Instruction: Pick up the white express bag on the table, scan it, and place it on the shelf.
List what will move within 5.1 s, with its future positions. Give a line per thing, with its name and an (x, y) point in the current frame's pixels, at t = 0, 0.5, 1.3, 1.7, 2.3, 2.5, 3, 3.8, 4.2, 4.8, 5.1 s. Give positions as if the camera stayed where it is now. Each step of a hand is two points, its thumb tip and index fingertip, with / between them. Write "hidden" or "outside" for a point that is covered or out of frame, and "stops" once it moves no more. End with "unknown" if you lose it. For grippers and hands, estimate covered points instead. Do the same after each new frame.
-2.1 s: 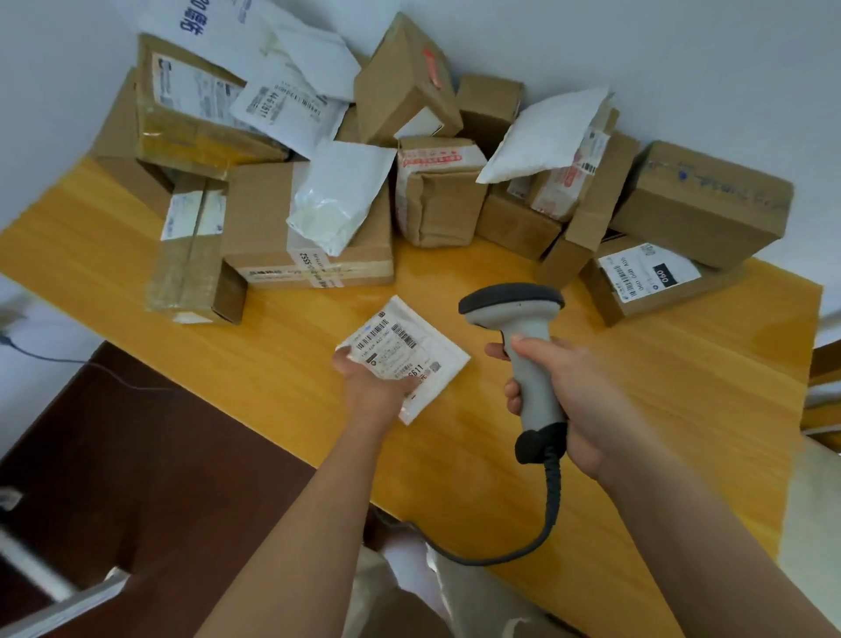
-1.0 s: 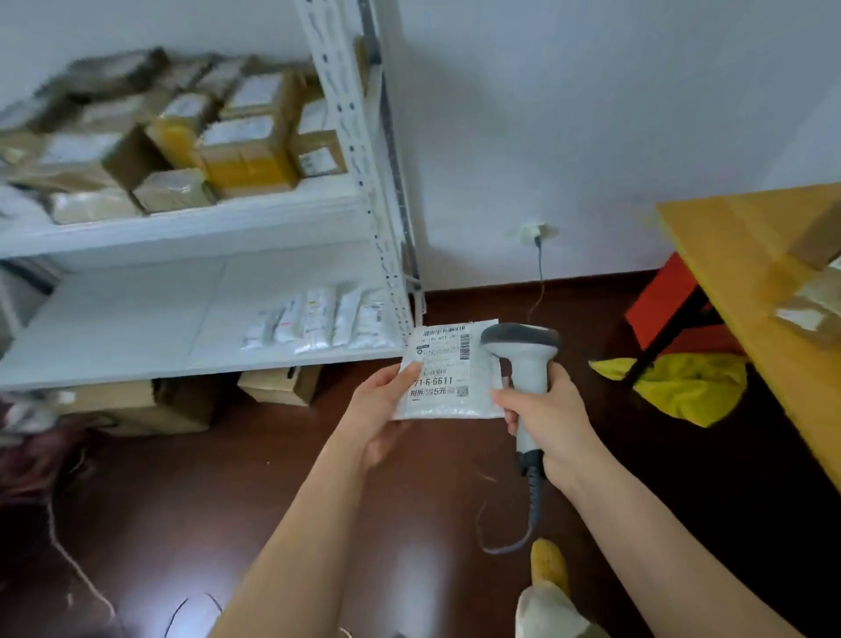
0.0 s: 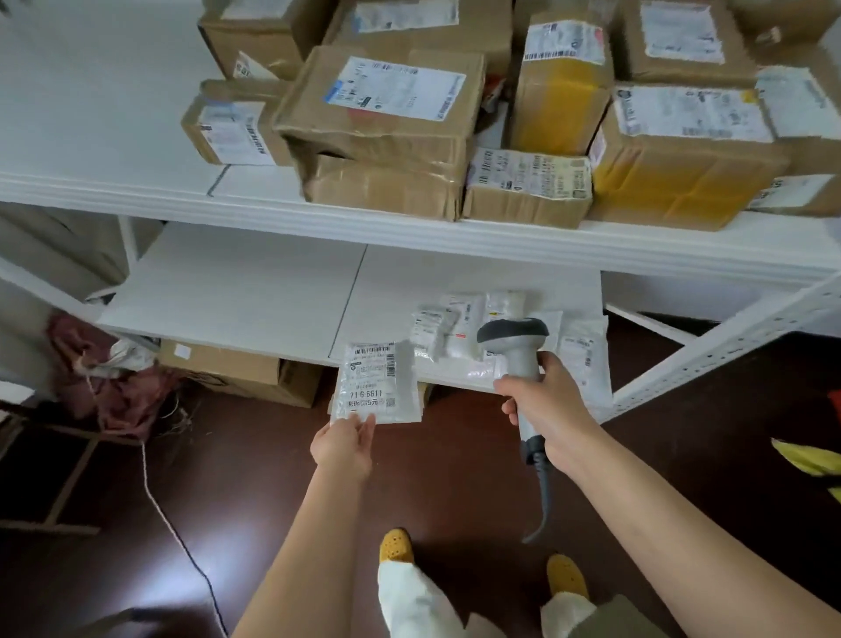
gray barcode scanner: (523, 379) (445, 347) (503, 365) (734, 481) hidden hidden hidden hidden hidden hidden hidden
flat white express bag: (377, 383) (354, 336) (391, 316) (391, 316) hidden hidden hidden hidden hidden hidden hidden
left hand: (359, 419)/(349, 415) (333, 366)/(339, 362) (411, 346)/(413, 345) (579, 379)/(580, 379) outside outside outside outside outside outside outside
right hand: (496, 383)/(511, 361) (426, 347)/(438, 337) (482, 358)/(502, 351) (694, 450)/(729, 450) unknown

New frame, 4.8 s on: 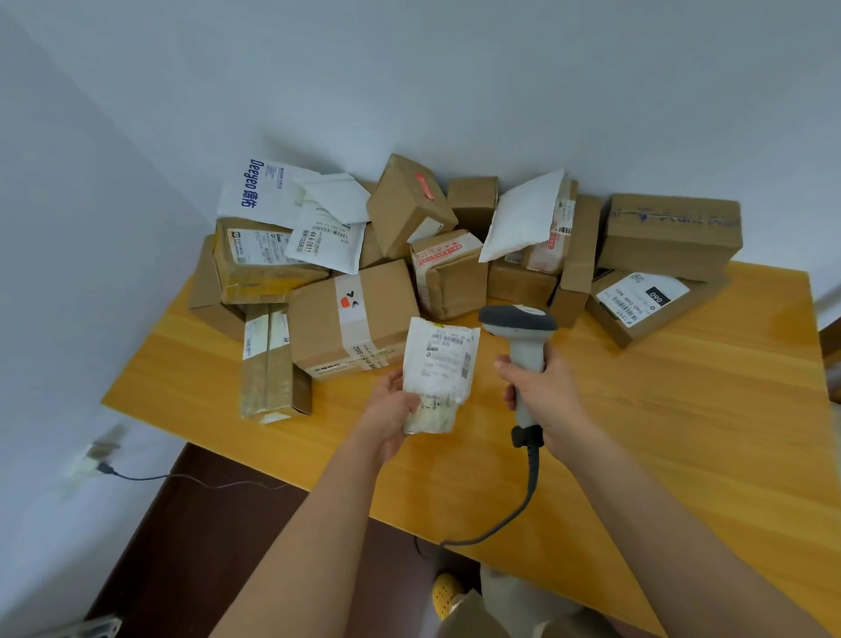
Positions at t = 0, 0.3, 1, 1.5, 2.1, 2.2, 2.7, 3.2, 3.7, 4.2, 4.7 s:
gray barcode scanner: (527, 366) (537, 393) (521, 408) (524, 406) (525, 411) (526, 413) (530, 410) (523, 401) (529, 421) (376, 469) outside
small white express bag with yellow mark: (439, 372) (443, 408) (445, 407) (448, 407) (444, 408) (443, 408) (444, 407) (446, 406) (437, 414) (280, 536) outside
left hand: (416, 416)/(408, 371) (435, 443)/(417, 385) (457, 430)/(462, 391) (463, 433)/(467, 395) (457, 433)/(464, 399) (459, 434)/(465, 403) (455, 435)/(460, 379) (459, 427)/(466, 382) (452, 433)/(457, 388) (332, 517)/(321, 476) outside
right hand: (496, 358)/(509, 344) (509, 384)/(519, 372) (503, 375)/(493, 392) (505, 364)/(495, 387) (503, 366)/(491, 388) (504, 367)/(492, 389) (508, 366)/(495, 391) (500, 357)/(491, 380) (509, 374)/(497, 393) (332, 483)/(353, 455) outside

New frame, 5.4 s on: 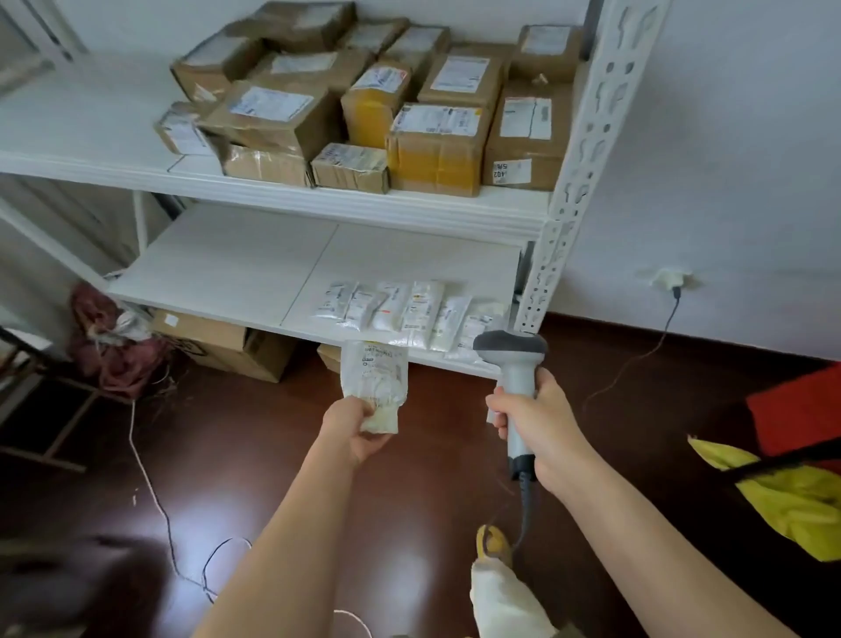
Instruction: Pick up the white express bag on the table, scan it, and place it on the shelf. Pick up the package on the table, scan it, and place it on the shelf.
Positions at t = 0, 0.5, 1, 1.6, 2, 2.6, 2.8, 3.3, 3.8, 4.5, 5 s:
gray barcode scanner: (518, 392) (367, 283) (328, 273) (365, 294) (383, 285) (552, 473) (748, 621) outside hidden hidden hidden
small white express bag with yellow mark: (374, 384) (276, 293) (265, 277) (298, 283) (282, 255) hidden hidden hidden hidden hidden hidden
left hand: (374, 419)/(372, 398) (268, 322)/(268, 323) (256, 299)/(257, 296) (300, 304)/(300, 307) (353, 283)/(356, 284) (522, 356)/(527, 362) (682, 434)/(688, 440) outside outside outside outside
right hand: (487, 402)/(499, 380) (348, 287)/(361, 275) (314, 273)/(326, 266) (353, 295)/(365, 289) (367, 279)/(386, 277) (536, 437)/(577, 455) (727, 569)/(780, 599) outside unknown

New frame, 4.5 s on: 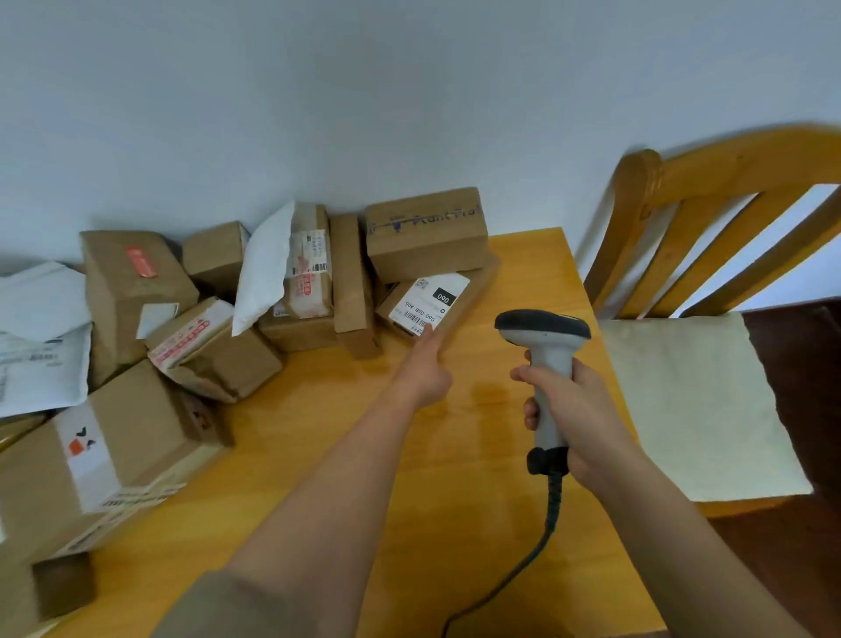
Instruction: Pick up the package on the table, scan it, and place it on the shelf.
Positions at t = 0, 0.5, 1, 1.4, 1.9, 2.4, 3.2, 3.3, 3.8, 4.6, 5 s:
gray barcode scanner: (551, 381) (513, 393) (428, 453) (388, 475) (383, 467) (302, 493) (306, 497) (308, 495) (364, 468) outside hidden
flat cardboard box with 060 label: (435, 303) (434, 360) (352, 454) (287, 474) (304, 475) (311, 469) (317, 463) (319, 462) (315, 466) outside hidden
cardboard box with blue-lettered tape: (427, 234) (433, 280) (394, 403) (366, 457) (453, 407) (453, 407) (453, 407) (453, 407) (453, 407) (453, 407) hidden
left hand: (435, 372)/(442, 325) (408, 436)/(439, 389) (269, 497)/(301, 465) (324, 478)/(311, 483) (321, 516)/(288, 460) (322, 511)/(299, 498) (314, 502)/(291, 493) (313, 514)/(291, 501) (320, 515)/(279, 506) outside unknown
right hand: (515, 368)/(519, 358) (477, 382)/(482, 372) (391, 444)/(398, 431) (345, 469)/(358, 455) (346, 458)/(357, 451) (263, 473)/(271, 468) (262, 474)/(272, 471) (264, 473)/(275, 467) (330, 485)/(339, 465) outside unknown

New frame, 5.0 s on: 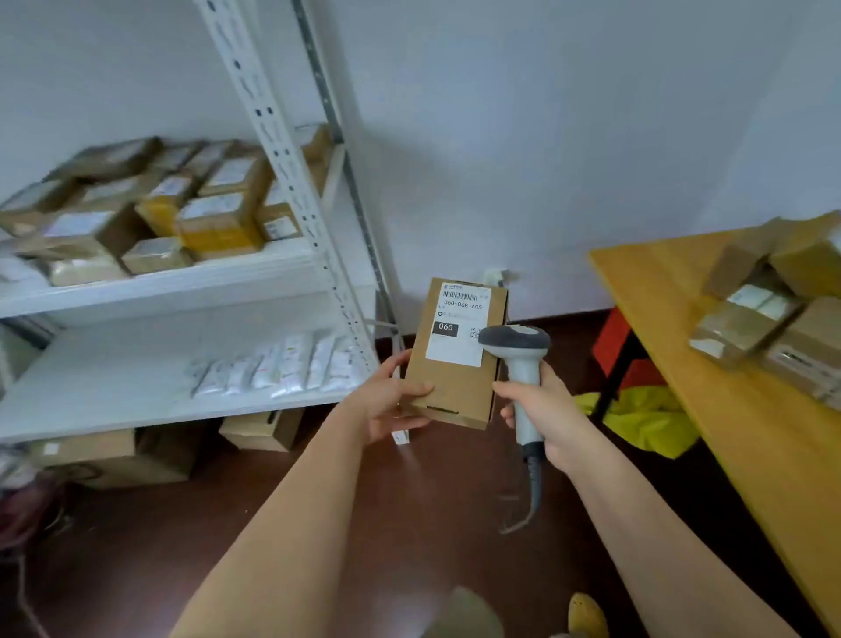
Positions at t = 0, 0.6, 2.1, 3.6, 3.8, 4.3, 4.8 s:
gray barcode scanner: (524, 383) (142, 280) outside outside outside (192, 249) (468, 331)
flat cardboard box with 060 label: (456, 351) (77, 287) outside outside outside hidden hidden
left hand: (433, 393)/(422, 357) (70, 335)/(60, 319) outside outside (16, 181)/(13, 174) (230, 209)/(229, 197) (517, 245)/(524, 248)
right hand: (493, 386)/(502, 366) (115, 296)/(116, 274) outside outside outside (188, 219)/(210, 225) (477, 301)/(489, 302)

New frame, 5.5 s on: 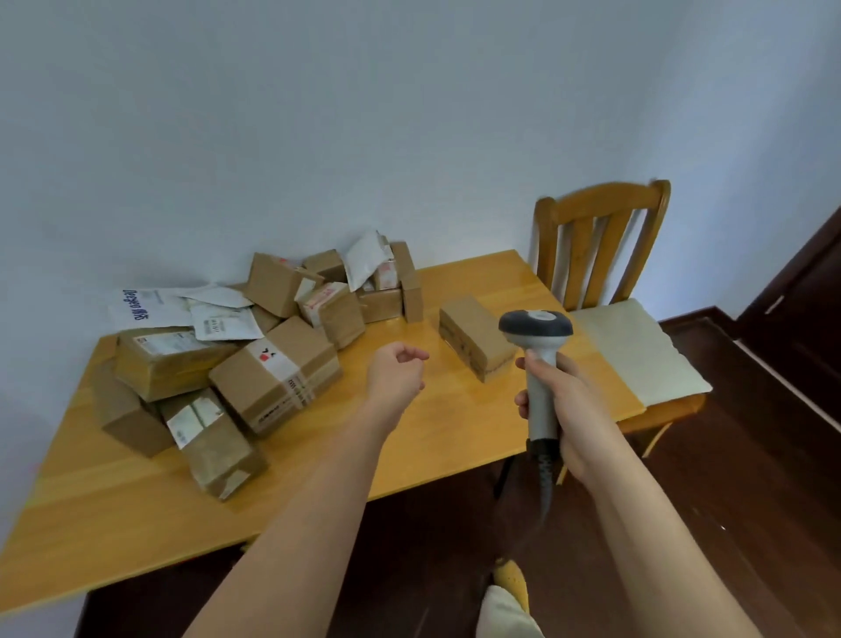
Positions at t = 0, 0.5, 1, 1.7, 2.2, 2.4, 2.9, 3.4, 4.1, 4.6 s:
gray barcode scanner: (540, 375) (560, 300) (527, 309) (503, 318) (500, 320) (503, 319) (485, 308) (494, 289) (505, 276) (500, 269)
cardboard box with blue-lettered tape: (476, 337) (484, 318) (451, 335) (440, 319) (451, 314) (440, 315) (430, 333) stops
left hand: (408, 357)/(424, 355) (491, 342)/(490, 328) (442, 350)/(426, 360) (399, 388)/(394, 397) (465, 343)/(457, 340) (435, 331)/(427, 350) (445, 364)/(417, 368) (443, 365)/(429, 376) stops
right hand: (522, 351)/(515, 351) (545, 287)/(539, 290) (513, 299)/(508, 299) (491, 304)/(488, 309) (486, 306)/(483, 311) (490, 305)/(486, 311) (474, 292)/(465, 305) (476, 270)/(470, 286) (485, 256)/(481, 280) (482, 249)/(478, 276)

